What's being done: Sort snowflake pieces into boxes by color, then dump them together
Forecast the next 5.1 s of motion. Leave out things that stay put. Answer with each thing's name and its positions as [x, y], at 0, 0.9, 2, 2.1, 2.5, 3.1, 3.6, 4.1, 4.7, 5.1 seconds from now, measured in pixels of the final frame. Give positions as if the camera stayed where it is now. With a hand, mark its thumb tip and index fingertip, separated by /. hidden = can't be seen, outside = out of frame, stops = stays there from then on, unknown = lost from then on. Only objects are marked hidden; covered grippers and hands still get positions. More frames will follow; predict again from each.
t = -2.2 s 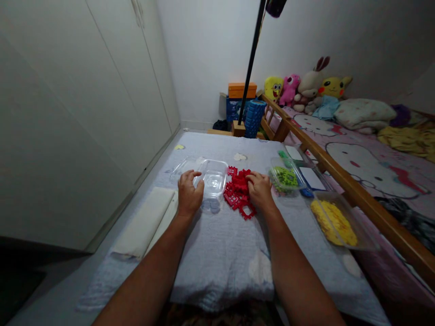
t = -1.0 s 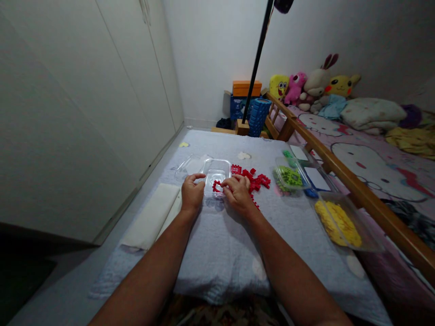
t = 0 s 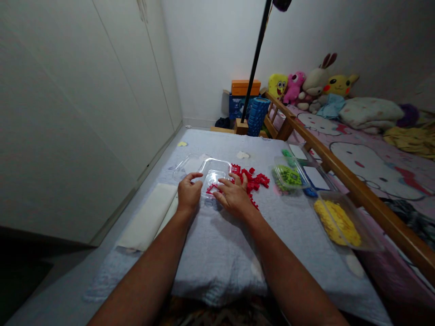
small red snowflake piece: hidden [250, 177] [215, 187] [211, 189] [211, 191] hidden hidden hidden hidden hidden
red square frame snowflake piece: hidden hidden hidden hidden hidden hidden [237, 175] [237, 169] [220, 179] [218, 180]
right hand: [213, 193]/[212, 192] [250, 179]/[247, 177] [215, 189]/[211, 189] [210, 193]/[208, 193] [203, 196]/[211, 200] [243, 178]/[241, 177] [241, 181]/[237, 180] [243, 176]/[238, 173] [220, 179]/[217, 181] [243, 171]/[238, 171]

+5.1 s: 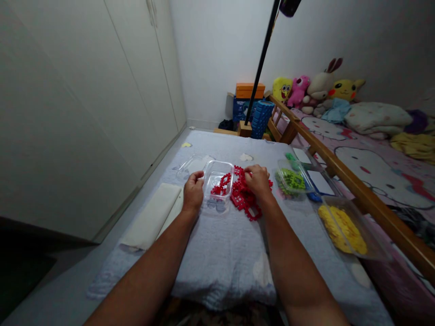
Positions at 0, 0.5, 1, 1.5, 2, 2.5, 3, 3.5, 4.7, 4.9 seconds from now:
small red snowflake piece: [247, 174] [226, 182] hidden hidden hidden hidden hidden hidden hidden hidden
small red snowflake piece: hidden hidden [250, 177] [226, 182] hidden hidden hidden hidden hidden hidden
small red snowflake piece: hidden hidden hidden hidden [253, 172] [253, 172] [257, 171] [256, 172] [225, 173] [225, 173]
right hand: [246, 173]/[241, 173] [226, 180]/[223, 185] [252, 177]/[247, 177] [227, 180]/[224, 187] [252, 173]/[247, 172] [253, 177]/[250, 174] [258, 176]/[254, 172] [259, 175]/[253, 175] [247, 177]/[246, 175] [245, 190]/[247, 181]

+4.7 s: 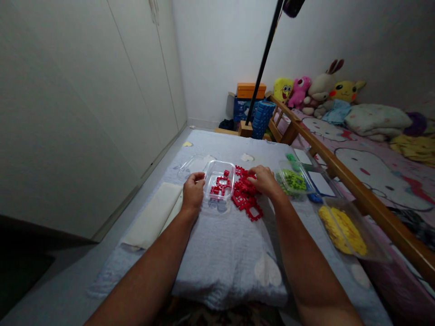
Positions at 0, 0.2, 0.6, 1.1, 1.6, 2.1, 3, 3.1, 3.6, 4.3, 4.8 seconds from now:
solid red square snowflake piece: [250, 182] [250, 182] [248, 185] [233, 169] [220, 178] [222, 180] [222, 180] [222, 180] [222, 180] hidden hidden
solid red square snowflake piece: hidden hidden hidden hidden hidden hidden [253, 184] [253, 176] [221, 171] [223, 178] [223, 178]
right hand: [248, 178]/[247, 175] [246, 190]/[248, 182] [249, 189]/[250, 190] [239, 167]/[238, 170] [227, 174]/[224, 175] [249, 168]/[246, 165] [258, 180]/[253, 181] [258, 174]/[253, 176] [224, 172]/[222, 174] [258, 183]/[255, 182] [259, 191]/[255, 191]

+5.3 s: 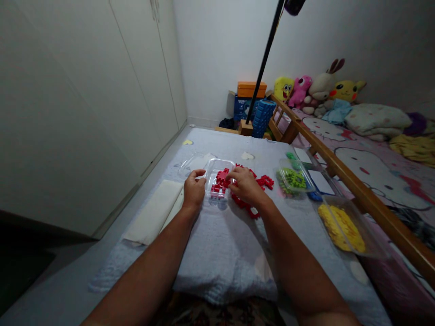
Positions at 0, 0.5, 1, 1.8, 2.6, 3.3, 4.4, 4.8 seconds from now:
small red snowflake piece: hidden hidden [245, 183] [227, 184] hidden hidden hidden hidden
right hand: [230, 184]/[225, 183] [245, 179]/[238, 177] [246, 188]/[245, 185] [228, 188]/[225, 182] [250, 186]/[248, 182] [243, 180]/[241, 181] [239, 185]/[238, 182] [245, 184]/[242, 182]

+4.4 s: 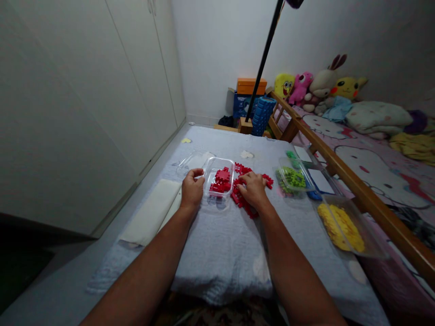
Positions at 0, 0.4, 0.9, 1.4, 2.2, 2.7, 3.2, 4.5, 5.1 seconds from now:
small red snowflake piece: hidden hidden hidden [251, 187] [217, 170] [211, 174] stops
small red snowflake piece: hidden hidden hidden hidden hidden hidden [257, 182] [213, 169] [213, 169]
right hand: [238, 184]/[237, 181] [244, 183]/[242, 181] [254, 190]/[251, 189] [253, 189]/[249, 188] [219, 169]/[217, 170] [231, 165]/[228, 165] [263, 189]/[257, 188] [222, 162]/[220, 159] [252, 175]/[251, 173]

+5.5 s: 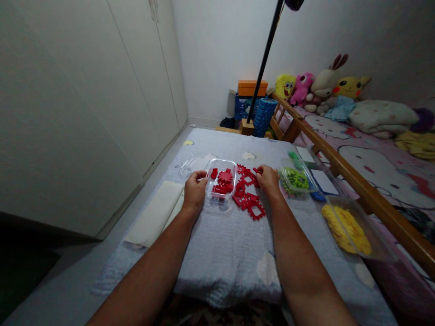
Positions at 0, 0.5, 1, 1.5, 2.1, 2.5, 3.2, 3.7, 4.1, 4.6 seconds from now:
small red snowflake piece: [258, 170] [227, 173] [221, 183] hidden hidden hidden hidden hidden hidden hidden
red snowflake piece: hidden hidden hidden [247, 171] [237, 168] [219, 178] hidden hidden hidden hidden
small red snowflake piece: hidden hidden hidden hidden hidden hidden hidden [252, 176] [249, 165] [218, 179]
right hand: [259, 174]/[256, 172] [228, 175]/[226, 174] [225, 186]/[223, 189] [250, 173]/[246, 168] [236, 170]/[233, 170] [218, 177]/[216, 181] [253, 166]/[248, 165] [253, 176]/[251, 173] [248, 167]/[246, 166] [220, 180]/[217, 180]

